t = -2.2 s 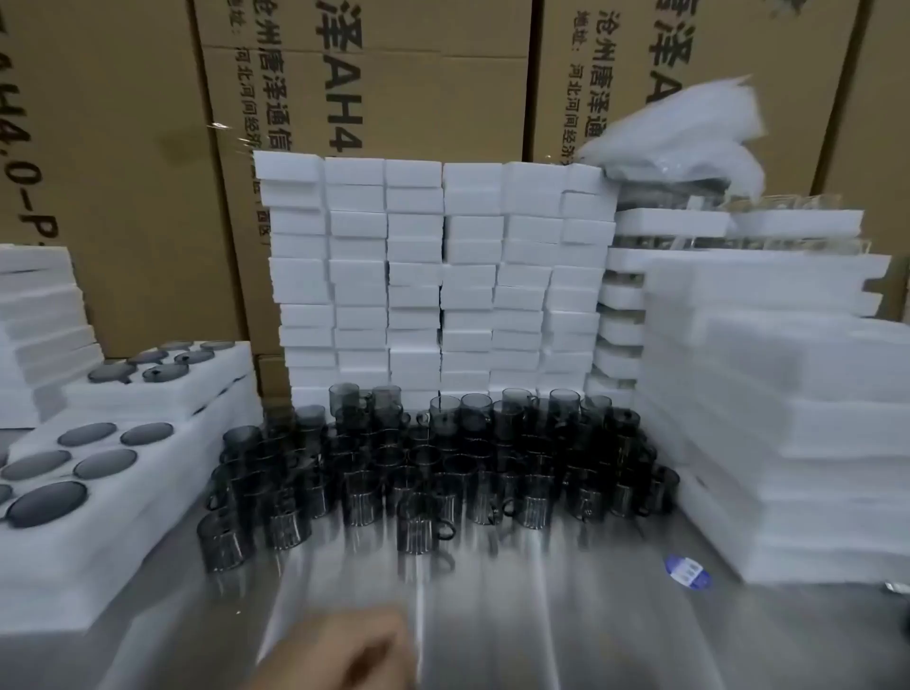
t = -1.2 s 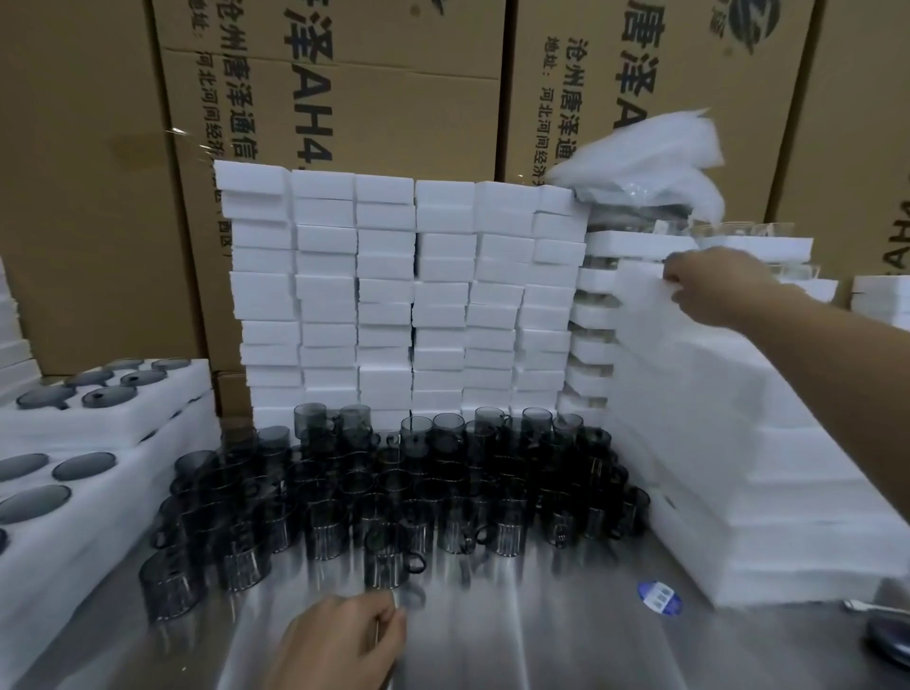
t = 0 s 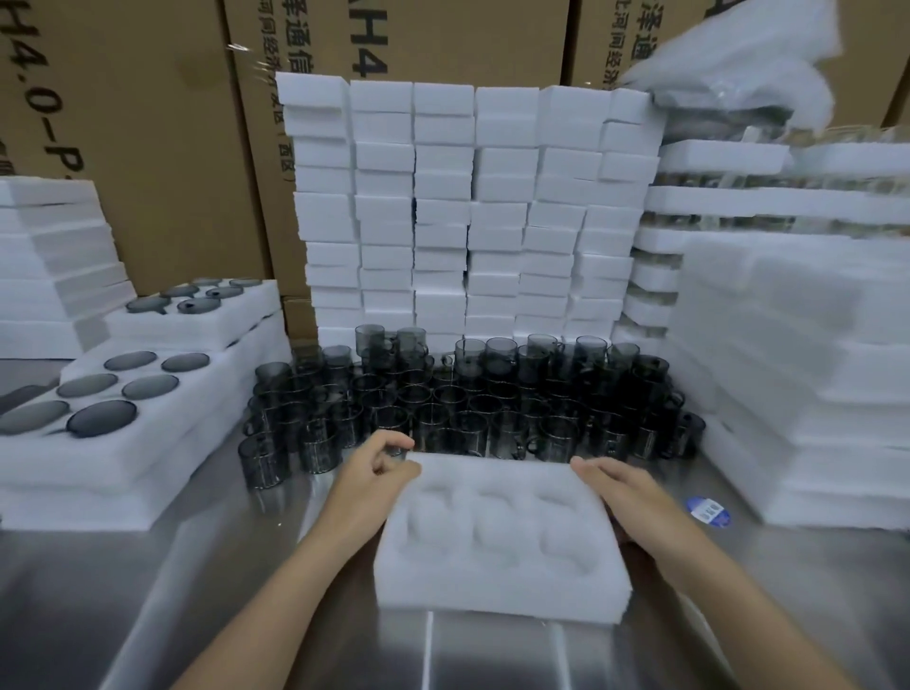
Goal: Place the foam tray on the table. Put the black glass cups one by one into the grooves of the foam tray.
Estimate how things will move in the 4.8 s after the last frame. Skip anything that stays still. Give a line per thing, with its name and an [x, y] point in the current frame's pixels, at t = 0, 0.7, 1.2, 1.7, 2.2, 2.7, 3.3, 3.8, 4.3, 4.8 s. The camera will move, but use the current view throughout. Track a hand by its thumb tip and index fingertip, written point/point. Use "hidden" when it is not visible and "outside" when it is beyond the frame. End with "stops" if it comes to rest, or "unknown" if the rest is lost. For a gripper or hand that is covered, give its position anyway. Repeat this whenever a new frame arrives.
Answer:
white foam tray with six grooves: [498, 538] [497, 534] [491, 536] [490, 574] stops
black glass cup with handle: hidden hidden [389, 415] [488, 456] [492, 442] [508, 448] [490, 446] [486, 480] [492, 458] [521, 464]
left hand: [414, 459]/[417, 442] [422, 444]/[433, 454] [410, 430]/[394, 433] [488, 471]/[473, 459] [499, 490]/[487, 408] [514, 505]/[491, 434] [499, 480]/[472, 409] [487, 521]/[483, 453] [487, 479]/[480, 418] [457, 423]/[480, 429]
right hand: [573, 459]/[566, 488] [568, 447]/[598, 494] [564, 446]/[596, 495] [495, 478]/[490, 432] [527, 440]/[515, 453] [541, 415]/[504, 453] [504, 485]/[500, 420] [497, 516]/[486, 452] [491, 510]/[509, 423] [498, 500]/[507, 430]

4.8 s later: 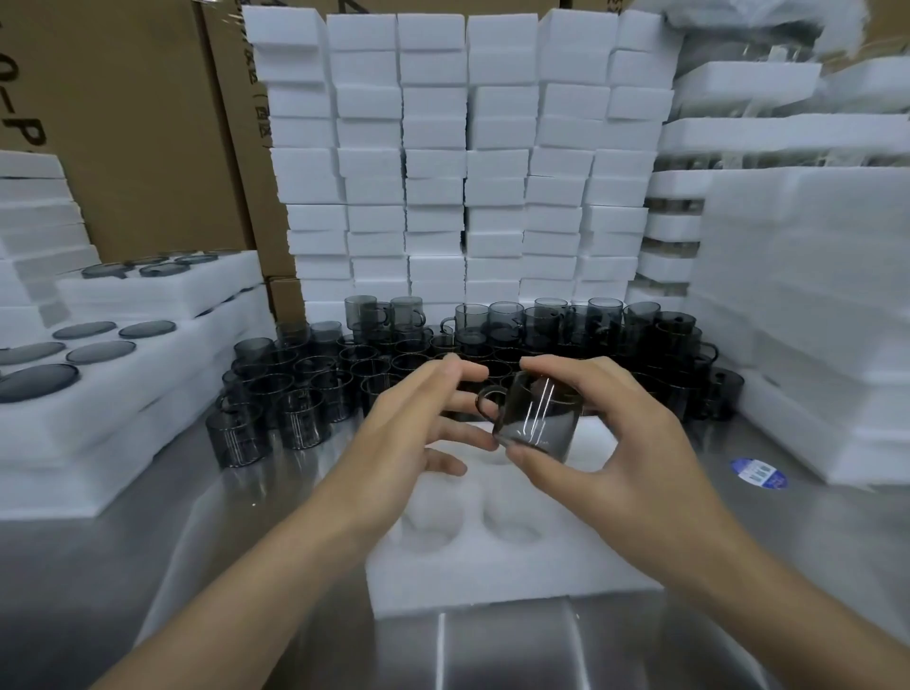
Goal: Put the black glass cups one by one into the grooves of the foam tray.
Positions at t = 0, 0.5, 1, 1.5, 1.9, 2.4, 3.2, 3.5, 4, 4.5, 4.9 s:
white foam tray with six grooves: [505, 526] [505, 526] [505, 526] [537, 529] [530, 529] [526, 527] [519, 526] [518, 527] [519, 526] [535, 541] [535, 541]
black glass cup with handle: [539, 415] [535, 435] [506, 410] [586, 423] [582, 444] [586, 450] [595, 457] stops
black glass cup with handle: [639, 393] [639, 393] [639, 393] [639, 393] [639, 393] [639, 393] [639, 393] [639, 393] [635, 406] [506, 390] [499, 401]
left hand: [459, 359]/[487, 373] [526, 425]/[542, 383] [493, 401]/[505, 371] [502, 493]/[509, 439] [491, 496]/[495, 439] [486, 493]/[497, 448] [445, 431]/[468, 433] [431, 420]/[458, 434] [439, 423]/[460, 434] [524, 448]/[498, 328] [531, 433]/[496, 358]
right hand: [513, 454]/[522, 366] [498, 470]/[514, 354] [505, 453]/[506, 379] [595, 418]/[588, 426] [581, 452]/[571, 465] [578, 421]/[554, 389] [579, 436]/[575, 427] [638, 432]/[645, 375] [645, 420]/[644, 419] [563, 404]/[544, 397] [553, 418]/[547, 403]

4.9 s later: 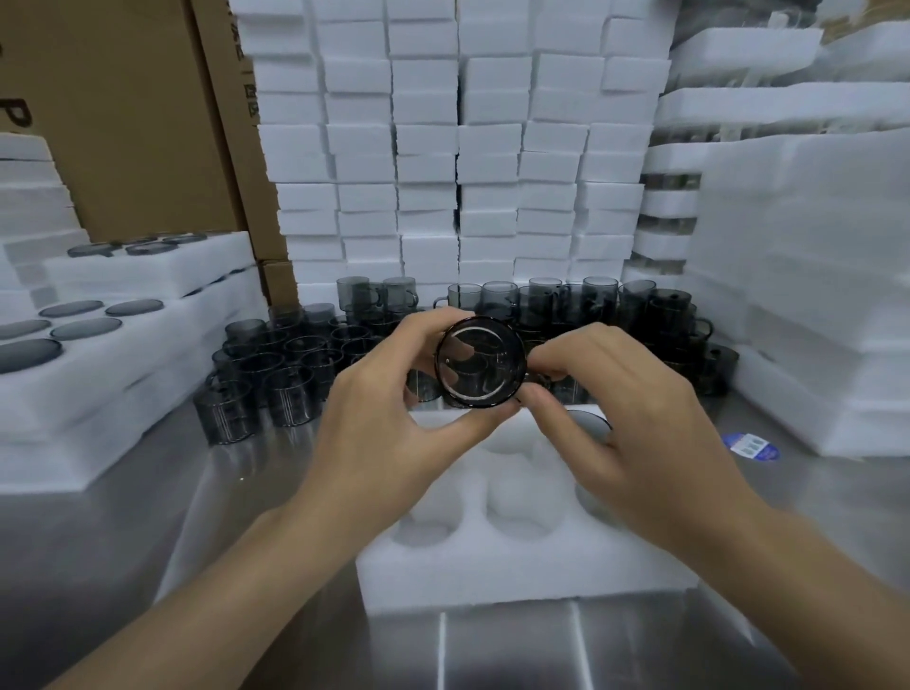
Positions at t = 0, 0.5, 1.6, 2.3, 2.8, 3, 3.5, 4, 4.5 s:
black glass cup with handle: [479, 363] [485, 371] [500, 373] [483, 384] [495, 396] [513, 381] [545, 378] [493, 390] [511, 399]
left hand: [514, 398]/[479, 324] [488, 400]/[472, 320] [491, 395]/[497, 331] [515, 427]/[498, 341] [470, 382]/[506, 353] [452, 372]/[493, 344] [472, 371]/[511, 366] [466, 400]/[517, 400] [507, 454]/[504, 386]
right hand: [537, 383]/[531, 369] [542, 372]/[534, 359] [554, 369]/[536, 387] [515, 426]/[504, 390] [512, 442]/[511, 350] [533, 432]/[532, 328] [535, 419]/[548, 302] [502, 446]/[517, 336] [546, 400]/[522, 398]

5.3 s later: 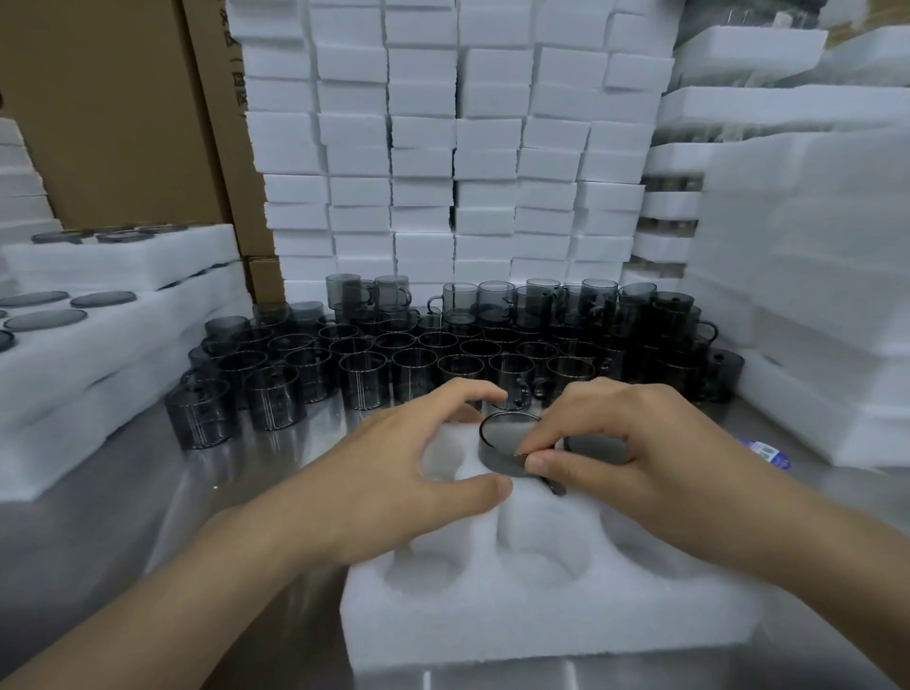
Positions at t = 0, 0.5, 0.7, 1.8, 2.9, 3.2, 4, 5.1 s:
black glass cup with handle: hidden hidden hidden [672, 326] [455, 386] [438, 414] [445, 406] [453, 383]
left hand: [518, 481]/[519, 385] [511, 468]/[513, 416] [514, 455]/[512, 428] [386, 381]/[344, 417] [411, 344]/[419, 383] [375, 307]/[472, 348] [405, 351]/[474, 393] [426, 319]/[489, 374]
right hand: [532, 462]/[522, 471] [531, 462]/[500, 434] [524, 446]/[490, 416] [678, 334]/[677, 303] [458, 431]/[449, 336] [444, 457]/[424, 366] [450, 447]/[440, 358] [445, 445]/[458, 349]

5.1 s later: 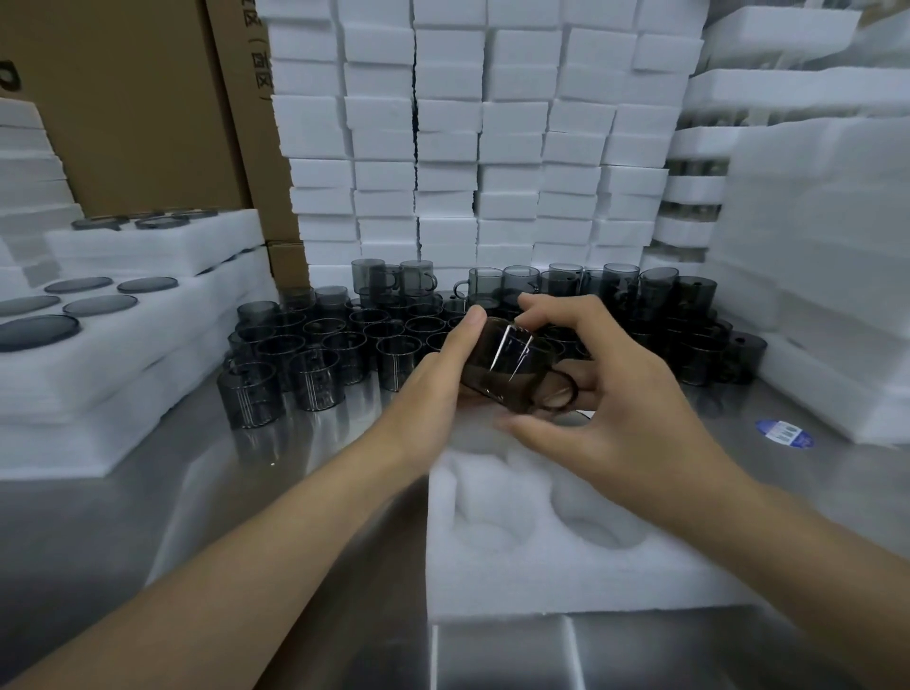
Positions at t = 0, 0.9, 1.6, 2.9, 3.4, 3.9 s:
black glass cup with handle: [508, 366] [513, 381] [523, 347] [519, 363] [528, 363] [533, 369]
left hand: [480, 305]/[536, 357] [406, 283]/[523, 354] [534, 389]/[522, 313] [526, 406]/[524, 331] [533, 404]/[520, 320] [526, 410]/[519, 326]
right hand: [502, 424]/[517, 333] [498, 428]/[507, 333] [531, 400]/[536, 299] [530, 409]/[538, 285] [536, 402]/[549, 288] [525, 408]/[525, 308]

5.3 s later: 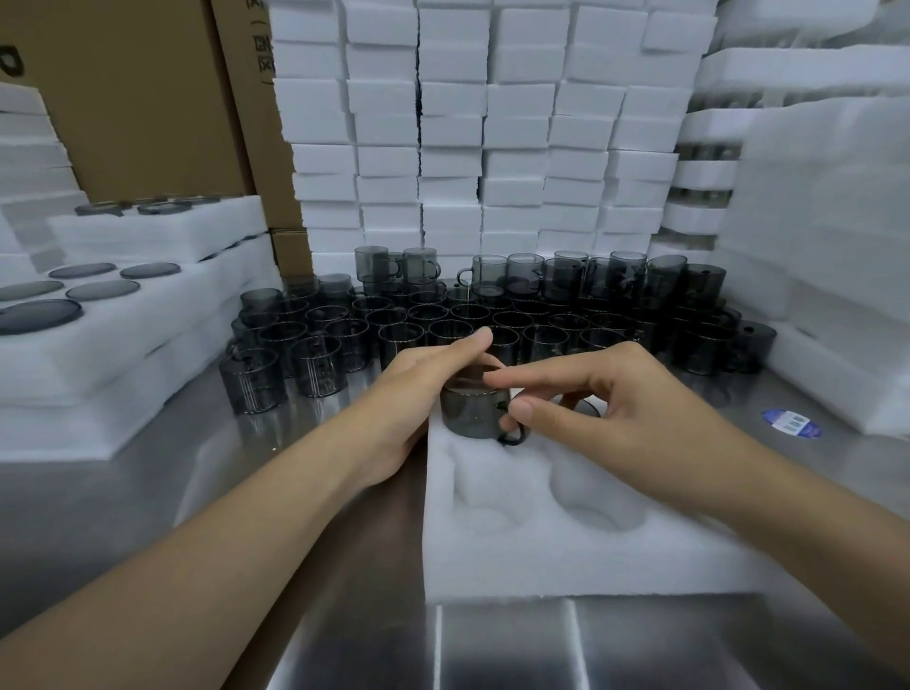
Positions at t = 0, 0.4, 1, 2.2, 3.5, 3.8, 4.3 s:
white foam tray with six grooves: [590, 498] [588, 497] [624, 502] stops
black glass cup with handle: [603, 341] [603, 341] [603, 341] [591, 305] [615, 426] [625, 402] [628, 402]
left hand: [495, 332]/[507, 375] [518, 394]/[522, 382] [439, 335]/[455, 372] [524, 315]/[534, 282] [518, 498]/[596, 387] [644, 505]/[604, 343] [704, 472]/[622, 384]
right hand: [515, 408]/[486, 378] [502, 441]/[483, 438] [631, 373]/[606, 331] [573, 333]/[593, 236] [583, 508]/[601, 380] [649, 364]/[647, 323] [675, 355]/[638, 482]

